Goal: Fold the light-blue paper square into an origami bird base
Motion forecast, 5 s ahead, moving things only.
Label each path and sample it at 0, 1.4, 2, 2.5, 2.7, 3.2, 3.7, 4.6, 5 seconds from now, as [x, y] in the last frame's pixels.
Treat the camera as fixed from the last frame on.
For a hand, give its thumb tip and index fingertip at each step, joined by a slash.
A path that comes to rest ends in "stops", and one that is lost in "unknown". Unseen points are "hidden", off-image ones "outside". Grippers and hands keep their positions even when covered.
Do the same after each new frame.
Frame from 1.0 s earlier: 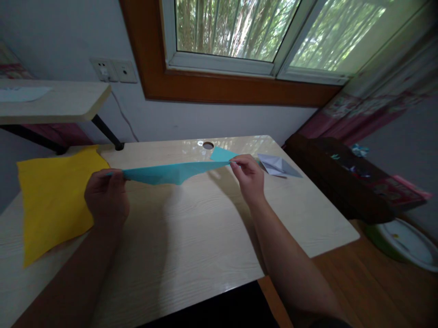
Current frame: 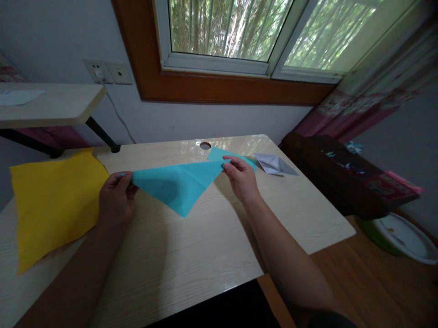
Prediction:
light-blue creased origami paper square: [180, 185] [184, 201] [188, 205] [189, 209] stops
left hand: [133, 173]/[129, 175] [210, 166]/[211, 168] [209, 169]/[210, 172] [209, 169]/[211, 173] stops
right hand: [223, 165]/[223, 158] [210, 170]/[214, 173] [211, 171]/[214, 174] [212, 170]/[214, 168] [213, 170]/[213, 169] [214, 171]/[215, 169] [214, 170]/[215, 168] [226, 160]/[228, 170] [214, 170]/[213, 170]

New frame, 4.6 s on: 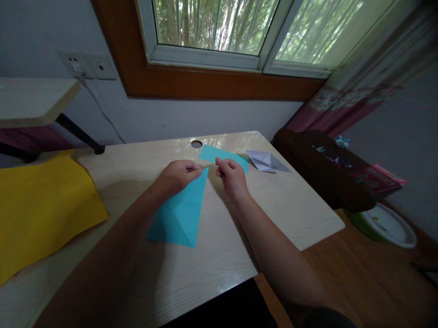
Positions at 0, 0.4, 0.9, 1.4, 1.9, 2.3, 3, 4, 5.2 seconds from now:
light-blue creased origami paper square: [181, 213] [181, 214] [182, 213] [183, 211] [185, 217] [187, 223] [188, 225] [185, 220] [183, 219]
left hand: [201, 171]/[201, 176] [202, 170]/[201, 176] [201, 168]/[201, 167] [202, 165]/[203, 165] [203, 167]/[204, 167] [204, 168]/[207, 167] [205, 168]/[205, 168] [204, 168]/[195, 163] [202, 171]/[193, 168]
right hand: [216, 159]/[219, 169] [204, 170]/[204, 170] [205, 168]/[207, 169] [205, 167]/[207, 170] [205, 168]/[207, 170] [206, 167]/[207, 168] [205, 168]/[206, 165] [205, 167]/[204, 167] [205, 169]/[206, 173]

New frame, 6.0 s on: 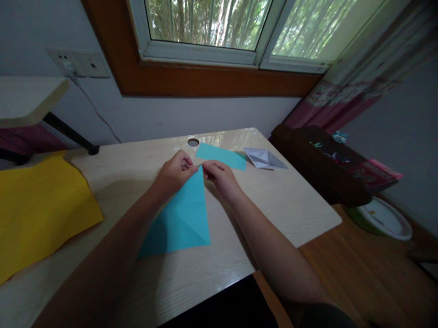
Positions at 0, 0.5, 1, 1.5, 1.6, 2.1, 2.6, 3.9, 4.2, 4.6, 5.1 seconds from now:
light-blue creased origami paper square: [180, 219] [180, 218] [180, 218] [180, 219] [180, 218] [182, 219] [182, 218] [181, 219] [181, 220] [182, 212] [193, 188]
left hand: [197, 169]/[191, 166] [199, 167]/[198, 167] [201, 166]/[199, 166] [200, 166]/[199, 167] [200, 165]/[199, 167] [199, 162]/[197, 165] [200, 164]/[198, 165] [198, 162]/[197, 166] [199, 166]/[199, 169] [195, 160]/[195, 166] [188, 176]/[186, 180]
right hand: [204, 164]/[202, 169] [202, 167]/[204, 167] [201, 167]/[202, 168] [200, 167]/[202, 167] [200, 166]/[202, 168] [197, 170]/[199, 173] [197, 170]/[201, 174] [197, 172]/[201, 176] [195, 174]/[200, 177] [201, 168]/[204, 172] [223, 154]/[224, 159]

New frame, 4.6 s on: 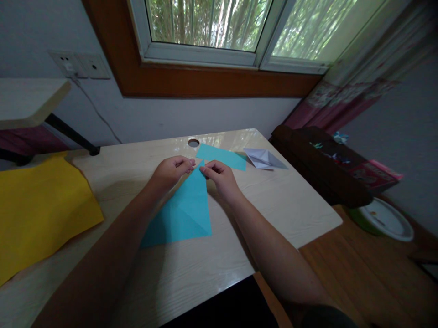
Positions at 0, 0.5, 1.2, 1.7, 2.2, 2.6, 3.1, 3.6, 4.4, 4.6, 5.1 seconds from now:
light-blue creased origami paper square: [182, 212] [194, 189] [211, 174] [212, 173] [210, 173] [203, 181] [194, 172] [186, 168] [193, 197] [188, 198] [188, 196]
left hand: [196, 161]/[195, 167] [189, 177]/[186, 181] [165, 172]/[165, 176] [168, 175]/[168, 174] [167, 167]/[165, 173] [180, 178]/[181, 174] [187, 169]/[186, 163] [182, 166]/[182, 160] [188, 182]/[189, 173] [182, 180]/[183, 166] [185, 176]/[186, 166]
right hand: [201, 168]/[204, 172] [223, 155]/[224, 160] [245, 151]/[246, 157] [246, 150]/[247, 157] [246, 150]/[246, 157] [233, 153]/[234, 161] [215, 157]/[217, 157] [202, 171]/[200, 163] [196, 176]/[199, 163] [196, 182]/[195, 170] [194, 180]/[191, 172]

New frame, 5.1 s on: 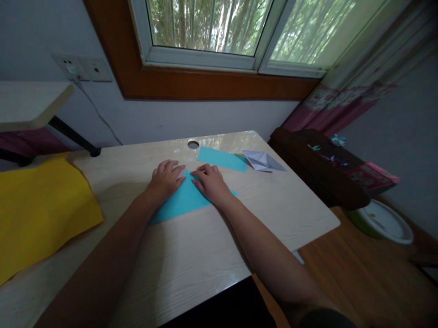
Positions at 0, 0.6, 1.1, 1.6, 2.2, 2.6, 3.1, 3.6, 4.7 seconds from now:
light-blue creased origami paper square: [187, 197] [192, 195] [189, 194] [190, 192] [192, 191] [190, 191] [192, 191] [191, 191] [192, 182]
left hand: [184, 177]/[185, 167] [189, 196]/[196, 184] [174, 230]/[185, 211] [143, 243]/[157, 226] [153, 230]/[160, 213] [147, 228]/[153, 214] [186, 194]/[182, 179] [181, 192]/[182, 175] [169, 185]/[180, 177]
right hand: [193, 181]/[191, 173] [197, 177]/[193, 171] [197, 176]/[193, 171] [199, 172]/[196, 168] [201, 172]/[197, 167] [200, 172]/[197, 170] [201, 170]/[197, 172] [202, 167]/[198, 167] [220, 162]/[211, 159]

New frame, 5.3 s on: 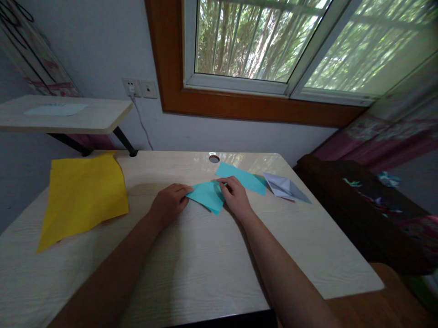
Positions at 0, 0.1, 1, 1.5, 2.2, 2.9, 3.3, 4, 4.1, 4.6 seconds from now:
light-blue creased origami paper square: [209, 195] [206, 193] [202, 187] [202, 186] [204, 187] [201, 182] [196, 184] [188, 179] [190, 180] [208, 192]
left hand: [187, 197]/[195, 191] [184, 195]/[191, 188] [179, 191]/[186, 184] [178, 190]/[185, 183] [183, 186]/[182, 170] [198, 196]/[195, 176] [203, 203]/[201, 183] unknown
right hand: [222, 184]/[217, 182] [219, 188]/[213, 186] [210, 201]/[210, 188] [209, 201]/[208, 190] [218, 189]/[214, 187] [224, 188]/[218, 184] [219, 192]/[213, 187] [219, 193]/[215, 189] [223, 193]/[218, 188] [256, 183]/[247, 176]

